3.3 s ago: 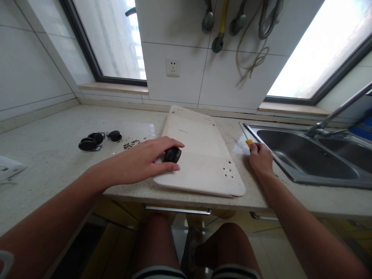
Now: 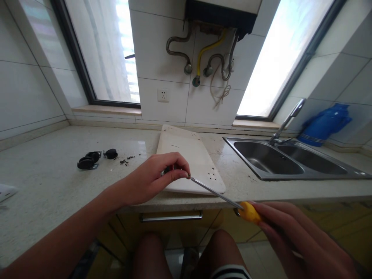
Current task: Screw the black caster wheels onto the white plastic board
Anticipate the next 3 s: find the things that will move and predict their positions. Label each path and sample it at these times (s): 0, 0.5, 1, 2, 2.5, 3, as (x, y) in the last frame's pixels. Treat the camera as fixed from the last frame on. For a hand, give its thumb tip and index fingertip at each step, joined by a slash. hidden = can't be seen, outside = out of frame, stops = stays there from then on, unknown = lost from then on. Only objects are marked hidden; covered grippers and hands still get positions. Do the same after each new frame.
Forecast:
yellow and black screwdriver: (245, 210) (244, 209) (248, 212) (233, 167) (183, 120) (175, 125)
small dark screw: (189, 177) (189, 177) (187, 165) (185, 146) (137, 132) (158, 157)
left hand: (186, 172)/(188, 177) (185, 173)/(187, 178) (188, 177)/(188, 184) (197, 193)/(203, 183) (196, 194)/(199, 179) (193, 204)/(199, 191)
right hand: (260, 230)/(250, 207) (260, 232)/(252, 208) (260, 241)/(258, 220) (242, 174)/(259, 165) (181, 115)/(198, 103) (170, 117)/(174, 106)

